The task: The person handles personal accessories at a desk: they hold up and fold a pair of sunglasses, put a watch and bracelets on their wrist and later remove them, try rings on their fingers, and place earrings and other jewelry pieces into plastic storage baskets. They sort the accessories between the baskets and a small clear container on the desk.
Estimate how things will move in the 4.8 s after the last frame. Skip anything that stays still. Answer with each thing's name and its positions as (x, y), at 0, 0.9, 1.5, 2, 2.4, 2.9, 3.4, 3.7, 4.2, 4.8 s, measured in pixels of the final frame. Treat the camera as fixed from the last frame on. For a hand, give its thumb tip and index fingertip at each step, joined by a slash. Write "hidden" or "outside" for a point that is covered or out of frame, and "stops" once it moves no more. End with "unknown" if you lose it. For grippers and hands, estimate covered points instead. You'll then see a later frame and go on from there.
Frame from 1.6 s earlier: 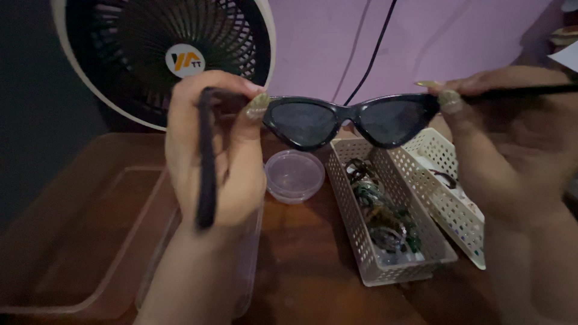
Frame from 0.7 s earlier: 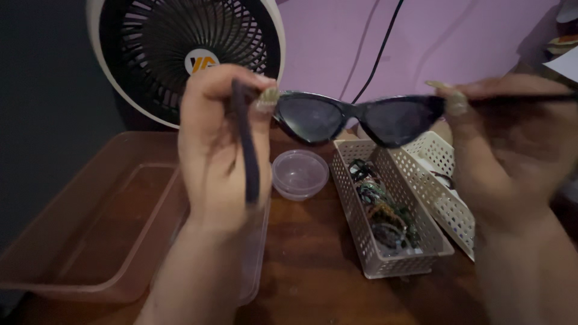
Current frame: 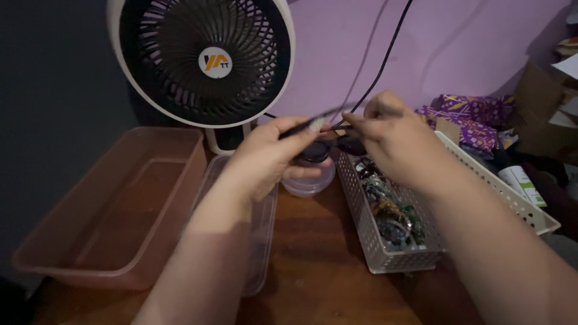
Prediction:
black cat-eye sunglasses: (331, 144) (114, 155) (123, 186) (129, 207) stops
black wristwatch: (365, 168) hidden hidden hidden hidden (384, 130) (393, 144) (391, 143) (385, 143) (352, 119)
left hand: (315, 122)/(328, 128) (54, 138)/(50, 117) (159, 150)/(154, 146) (363, 163)/(360, 158) (362, 181)/(357, 176) (373, 149)/(368, 138) (389, 184)/(386, 167) (385, 182)/(385, 166) (370, 166)/(392, 158) (350, 138)/(343, 88)
right hand: (366, 136)/(344, 116) (160, 158)/(155, 146) (241, 167)/(230, 154) (384, 172)/(381, 163) (373, 166)/(373, 156) (400, 137)/(387, 110) (401, 127)/(396, 108) (397, 119)/(390, 105) (386, 119)/(379, 108) (371, 148)/(375, 122)

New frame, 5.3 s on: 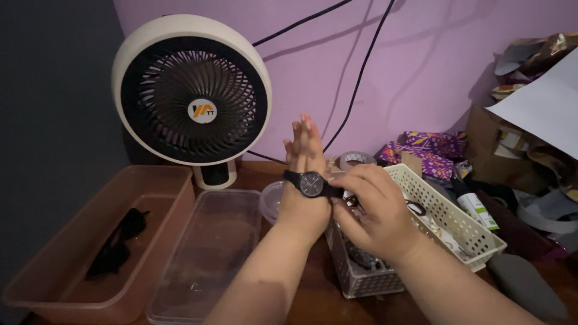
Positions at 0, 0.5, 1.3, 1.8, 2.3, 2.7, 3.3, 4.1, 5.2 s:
black wristwatch: (311, 184) (306, 186) (303, 153) (285, 173) (276, 201) (275, 213) (274, 231) (280, 257) (331, 238)
orange bead bracelet: hidden hidden hidden hidden hidden hidden hidden (351, 212) (346, 199)
left hand: (331, 168)/(308, 123) (324, 160)/(307, 119) (347, 104)/(308, 77) (337, 90)/(315, 64) (309, 102)/(294, 80) (304, 104)/(293, 81) (346, 179)/(346, 173) (335, 194)/(342, 195) (385, 165)/(329, 127)
right hand: (336, 201)/(337, 180) (331, 205)/(329, 183) (320, 192)/(312, 173) (317, 200)/(314, 183) (296, 228)/(296, 218) (299, 226)/(300, 195) (364, 228)/(347, 212) (356, 197)/(349, 198) (351, 212)/(341, 197)

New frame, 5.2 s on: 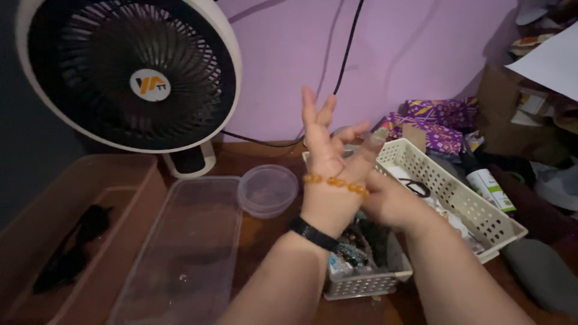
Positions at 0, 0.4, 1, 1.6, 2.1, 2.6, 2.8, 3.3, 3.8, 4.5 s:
black wristwatch: (313, 235) (272, 232) (271, 231) (284, 241) (298, 244) (290, 244) (268, 235) (274, 235) (275, 239) (272, 254)
orange bead bracelet: (336, 182) (285, 228) (286, 227) (289, 231) (303, 233) (295, 234) (277, 225) (283, 227) (281, 231) (281, 245)
pale pink bead bracelet: hidden hidden (347, 221) (356, 169) (377, 199) (439, 218) (422, 207) (447, 196) (423, 200) (402, 221)
green bead bracelet: hidden hidden hidden hidden hidden hidden hidden (348, 187) (338, 167) (305, 200)
left hand: (379, 141)/(307, 94) (344, 166)/(344, 154) (350, 180)/(349, 170) (340, 148)/(341, 141) (368, 180)/(380, 185) (359, 166)/(364, 163) (322, 154)/(314, 143) (353, 178)/(351, 176) (323, 158)/(344, 130) (356, 160)/(290, 91)
right hand: (342, 197)/(331, 180) (345, 242)/(353, 223) (352, 206)/(348, 201) (404, 168)/(397, 179) (502, 213)/(381, 85) (428, 92)/(380, 122) (344, 192)/(345, 186) (352, 183)/(351, 187) (348, 156)/(342, 160) (320, 236)/(315, 236)

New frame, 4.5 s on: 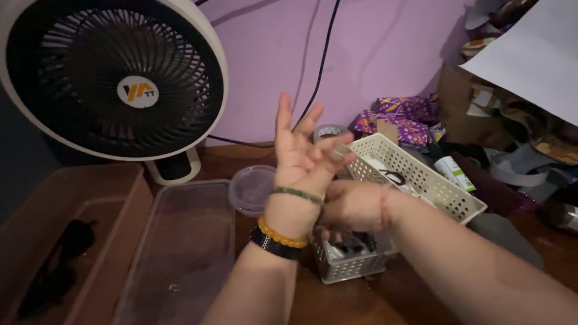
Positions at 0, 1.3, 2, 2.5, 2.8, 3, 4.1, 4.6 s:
black wristwatch: (274, 246) (268, 231) (280, 230) (278, 231) (268, 225) (266, 229) (261, 223) (259, 224)
orange bead bracelet: (281, 237) (274, 222) (286, 221) (285, 221) (275, 217) (280, 223) (276, 217) (272, 218)
pale pink bead bracelet: (386, 207) (429, 190) (401, 195) (397, 189) (408, 203) (407, 195) (429, 185) (421, 196)
green bead bracelet: (298, 194) (283, 210) (294, 210) (293, 212) (280, 212) (285, 218) (280, 212) (277, 213)
dark purple bead bracelet: hidden (344, 161) (372, 185) (393, 182) (401, 199) (400, 188) (421, 179) (413, 191)
cream perforated plastic basket: (413, 182) (413, 182) (413, 182) (413, 182) (413, 182) (413, 182) (393, 209) (390, 211)
left hand: (346, 153)/(280, 93) (333, 155)/(340, 171) (341, 153)/(348, 158) (334, 162)/(336, 152) (314, 160)/(313, 151) (324, 174)/(325, 167) (318, 192)/(310, 182) (320, 183)/(317, 175)
right hand: (312, 228)/(307, 228) (365, 145)/(360, 157) (406, 135)/(296, 113) (293, 149)/(279, 136) (301, 193)/(290, 179) (334, 191)/(337, 182) (368, 177)/(357, 172) (373, 201)/(374, 195)

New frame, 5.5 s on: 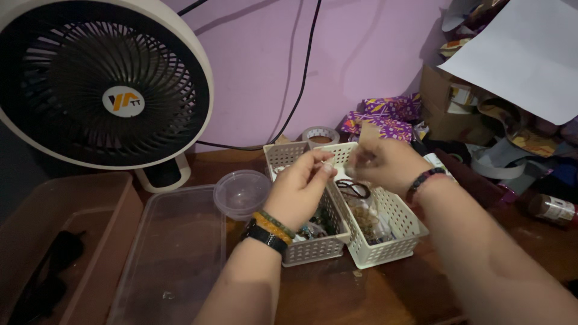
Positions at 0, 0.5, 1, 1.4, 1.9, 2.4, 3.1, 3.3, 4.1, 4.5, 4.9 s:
orange bead bracelet: (272, 228) (264, 227) (262, 230) (260, 231) (274, 231) (278, 233) (270, 229) (267, 226) (270, 224) (266, 231) (265, 229)
pale pink bead bracelet: (428, 186) (412, 192) (394, 192) (429, 180) (415, 197) (443, 189) (425, 199) (430, 199) (393, 207) (381, 213) (377, 207)
green bead bracelet: (277, 222) (268, 221) (266, 224) (264, 223) (279, 226) (282, 227) (275, 222) (272, 219) (274, 218) (270, 224) (269, 222)
dark purple bead bracelet: (423, 181) (406, 188) (388, 190) (424, 177) (408, 191) (438, 186) (420, 196) (426, 195) (388, 204) (378, 210) (373, 204)
silver ring: (352, 168) (321, 149) (310, 161) (309, 163) (308, 164) (311, 165) hidden hidden hidden hidden hidden
gold ring: hidden hidden hidden hidden hidden (360, 173) (349, 158) (346, 165) (312, 146) (301, 148) hidden
left hand: (329, 170)/(333, 159) (305, 148)/(316, 137) (289, 138)/(323, 126) (301, 142)/(322, 137) (336, 185)/(337, 179) (341, 192)/(341, 175) (325, 171)/(319, 171) (322, 169)/(318, 171) (307, 145)/(317, 159) (287, 138)/(319, 127) (272, 136)/(325, 128)
right hand: (352, 174)/(355, 168) (332, 157)/(335, 146) (316, 169)/(318, 153) (344, 164)/(335, 148) (361, 202)/(359, 196) (365, 183)/(365, 175) (358, 146)/(354, 154) (352, 163)/(362, 166) (321, 152)/(315, 149) (311, 153)/(306, 161) (311, 149)/(301, 151)

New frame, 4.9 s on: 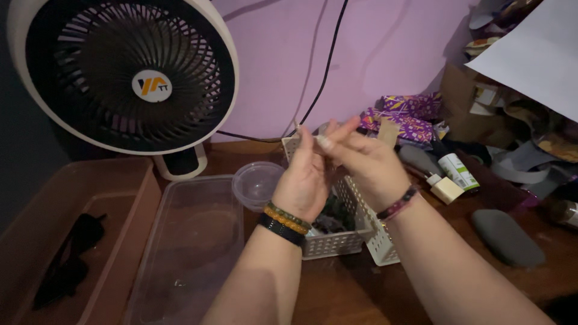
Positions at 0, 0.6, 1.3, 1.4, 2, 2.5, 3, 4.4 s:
black wristwatch: (282, 229) (285, 230) (277, 231) (280, 229) (280, 237) (287, 237) (294, 245) (290, 242)
orange bead bracelet: (285, 221) (290, 222) (282, 222) (285, 220) (285, 227) (292, 228) (298, 234) (297, 232)
pale pink bead bracelet: (402, 206) (404, 211) (429, 219) (427, 218) (433, 225) (442, 211) (458, 209) (447, 215)
green bead bracelet: (290, 215) (294, 215) (285, 215) (290, 214) (288, 221) (296, 222) (303, 228) (301, 225)
dark purple bead bracelet: (397, 202) (401, 208) (427, 217) (425, 216) (431, 223) (439, 210) (455, 206) (445, 212)
gold ring: hidden hidden (348, 156) (345, 151) (343, 165) (345, 158) (353, 156) (346, 169)
left hand: (298, 128)/(351, 123) (292, 123)/(342, 114) (322, 134)/(340, 135) (333, 139)/(338, 134) (339, 151)/(337, 133) (326, 141)/(355, 120) (335, 136)/(370, 117) (330, 135)/(358, 123)
right hand: (336, 143)/(325, 145) (325, 160)/(315, 157) (358, 157)/(341, 145) (358, 157)/(342, 145) (351, 172)/(347, 157) (360, 162)/(355, 158) (372, 162)/(358, 157) (363, 175)/(350, 158)

